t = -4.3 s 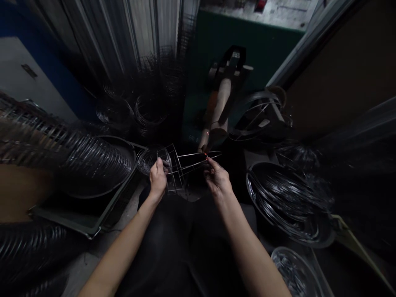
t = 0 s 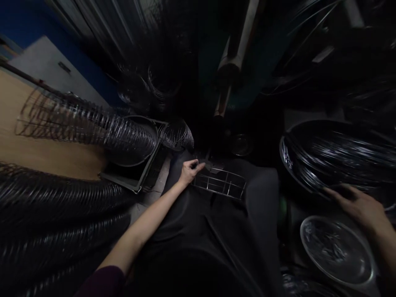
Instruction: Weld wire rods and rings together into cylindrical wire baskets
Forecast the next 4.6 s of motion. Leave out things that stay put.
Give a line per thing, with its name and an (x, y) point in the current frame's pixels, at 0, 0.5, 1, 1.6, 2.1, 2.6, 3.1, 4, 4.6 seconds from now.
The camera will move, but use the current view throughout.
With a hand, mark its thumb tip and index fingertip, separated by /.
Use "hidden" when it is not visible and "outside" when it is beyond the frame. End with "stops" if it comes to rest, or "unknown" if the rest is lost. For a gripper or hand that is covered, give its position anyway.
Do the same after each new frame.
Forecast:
cylindrical wire basket frame: (220, 182) (215, 180) (215, 180) (227, 191) (224, 158) (226, 136) (228, 141) (227, 148) (225, 136)
U-shaped wire handle rod: hidden hidden (274, 139) (229, 152) (233, 123) (229, 110) (229, 109) (235, 112) (226, 111)
left hand: (206, 164)/(196, 171) (191, 158)/(193, 161) (270, 163)/(277, 168) (218, 203)/(219, 172) (215, 160)/(213, 138) (212, 137)/(207, 116) (210, 139)/(209, 117) (208, 147)/(212, 131) (207, 134)/(208, 118)
right hand: (324, 191)/(333, 194) (362, 175)/(369, 185) (273, 161)/(257, 166) (224, 150)/(226, 152) (225, 118)/(229, 119) (223, 95)/(234, 99) (223, 97)/(233, 99) (228, 108)/(236, 113) (221, 93)/(230, 99)

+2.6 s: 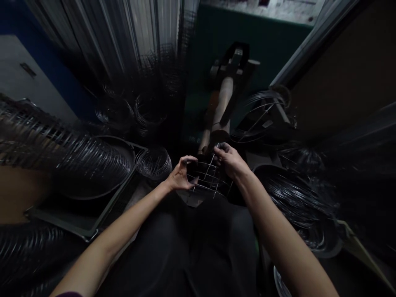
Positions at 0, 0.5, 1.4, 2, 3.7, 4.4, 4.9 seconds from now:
cylindrical wire basket frame: (208, 176) (209, 180) (209, 187) (207, 175) (197, 195) (197, 207) (197, 191)
U-shaped wire handle rod: (214, 157) (213, 155) (218, 159) (211, 156) (200, 162) (198, 159) (198, 165)
left hand: (197, 178)/(195, 160) (195, 180)/(196, 159) (193, 187)/(197, 172) (192, 174)/(194, 159) (184, 192)/(183, 177) (180, 206)/(176, 193) (183, 193)/(183, 182)
right hand: (210, 145)/(217, 148) (209, 145)/(217, 147) (213, 154)/(218, 160) (207, 142)/(214, 146) (290, 210)/(290, 210) (298, 233)/(289, 228) (286, 228)/(286, 228)

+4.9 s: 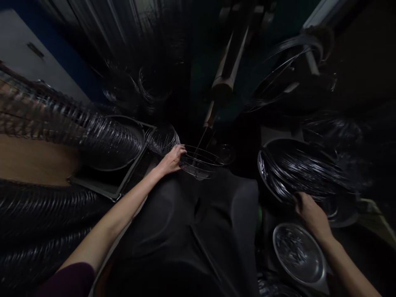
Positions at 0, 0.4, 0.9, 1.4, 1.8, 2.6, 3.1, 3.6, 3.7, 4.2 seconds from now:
cylindrical wire basket frame: (201, 163) (202, 198) (204, 197) (205, 202) (204, 195) (197, 152) (198, 137) (197, 134) (197, 134) (198, 137)
U-shaped wire handle rod: (203, 137) (221, 165) (218, 160) (217, 162) (215, 163) (206, 130) (207, 115) (206, 109) (206, 108) (205, 115)
U-shaped wire handle rod: hidden hidden (270, 191) (250, 133) (229, 162) (218, 124) (216, 122) (215, 119) (216, 119) (215, 123)
left hand: (188, 164)/(188, 154) (187, 198)/(192, 188) (190, 205)/(197, 175) (256, 142)/(269, 154) (194, 194)/(195, 166) (187, 155)/(187, 138) (188, 141)/(188, 126) (188, 138)/(188, 122) stops
right hand: (293, 197)/(293, 197) (307, 182)/(317, 189) (298, 160)/(309, 168) (252, 158)/(241, 163) (220, 171)/(224, 170) (214, 120)/(216, 123) (212, 107)/(217, 110) (212, 105)/(219, 108) stops

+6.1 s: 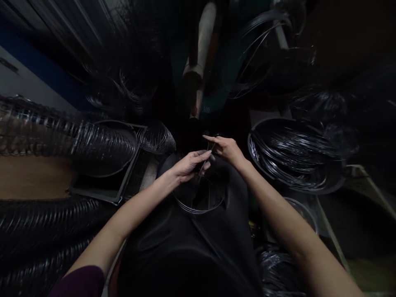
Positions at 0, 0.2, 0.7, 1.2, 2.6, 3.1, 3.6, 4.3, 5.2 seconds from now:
cylindrical wire basket frame: (199, 190) (198, 191) (193, 194) (193, 190) (195, 132) (193, 133) (190, 135) (185, 131) (187, 146)
U-shaped wire handle rod: (206, 154) (200, 149) (200, 157) (217, 155) hidden hidden hidden hidden (197, 117)
U-shaped wire handle rod: (212, 151) (210, 153) (213, 156) (219, 155) hidden hidden hidden hidden (202, 121)
left hand: (212, 150)/(212, 159) (208, 151)/(204, 158) (215, 150)/(209, 152) (188, 211)/(194, 190) (185, 132)/(183, 119) (184, 130)/(182, 117) (178, 132)/(178, 119) (173, 127)/(172, 114) (174, 149)/(177, 131)
right hand: (213, 144)/(203, 136) (211, 142)/(203, 134) (204, 188)/(199, 183) (202, 180)/(202, 183) (192, 98)/(199, 103) (190, 96)/(198, 103) (195, 96)/(203, 102) (189, 95)/(200, 98) (203, 94)/(210, 100)

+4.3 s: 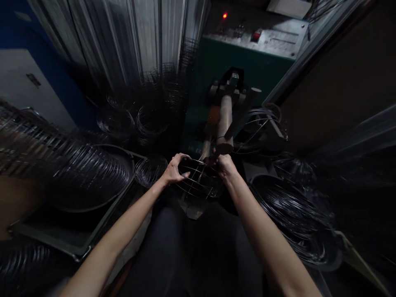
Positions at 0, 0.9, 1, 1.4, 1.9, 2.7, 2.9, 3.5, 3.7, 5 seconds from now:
cylindrical wire basket frame: (199, 179) (200, 195) (197, 209) (208, 213) (223, 284) outside outside outside outside (201, 266)
U-shaped wire handle rod: hidden (214, 168) (212, 179) (220, 190) (226, 194) (219, 210) (217, 215) (209, 215) (211, 213) (208, 165)
U-shaped wire handle rod: hidden (218, 173) (216, 185) (224, 191) (231, 196) (223, 213) (221, 217) (212, 216) (213, 214) (210, 166)
left hand: (188, 172)/(190, 160) (183, 194)/(190, 176) (176, 202)/(185, 177) (219, 200)/(217, 204) (212, 191)/(202, 201) (207, 212)/(208, 207) (207, 212)/(208, 208) (199, 215)/(203, 211) (201, 214)/(203, 211) (196, 167)/(200, 164)
right hand: (210, 149)/(217, 152) (223, 152)/(227, 157) (222, 165)/(225, 171) (198, 226)/(195, 229) (261, 227)/(243, 207) (242, 245)/(238, 243) (239, 243)/(233, 241) (228, 232)/(225, 233) (222, 224)/(217, 216) (224, 176)/(215, 167)

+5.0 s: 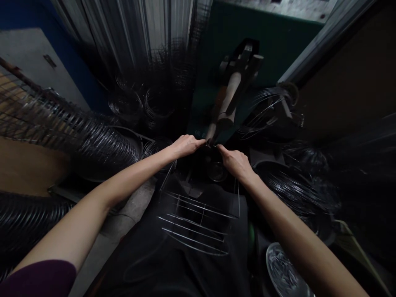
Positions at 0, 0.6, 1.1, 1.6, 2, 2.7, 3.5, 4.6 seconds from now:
cylindrical wire basket frame: (197, 224) (193, 222) (191, 218) (200, 227) (186, 211) (192, 172) (186, 162) (180, 157)
U-shaped wire handle rod: (210, 144) (209, 145) (211, 145) (212, 150) (222, 162) (220, 164) (213, 154) (204, 146)
U-shaped wire handle rod: (212, 145) (211, 146) (213, 146) (215, 151) (224, 164) (220, 171) (213, 162) (205, 154)
left hand: (198, 146)/(203, 144) (201, 145)/(200, 145) (202, 144)/(198, 146) (170, 162)/(172, 161) (160, 190)/(166, 192) (177, 160)/(176, 172) (171, 156)/(173, 167) (171, 146)/(172, 157)
right hand: (224, 155)/(217, 146) (220, 151)/(217, 148) (223, 152)/(220, 156) (238, 170)/(232, 172) (249, 198)/(240, 185) (279, 268)/(279, 269) (223, 157)/(222, 163) (212, 148)/(215, 152)

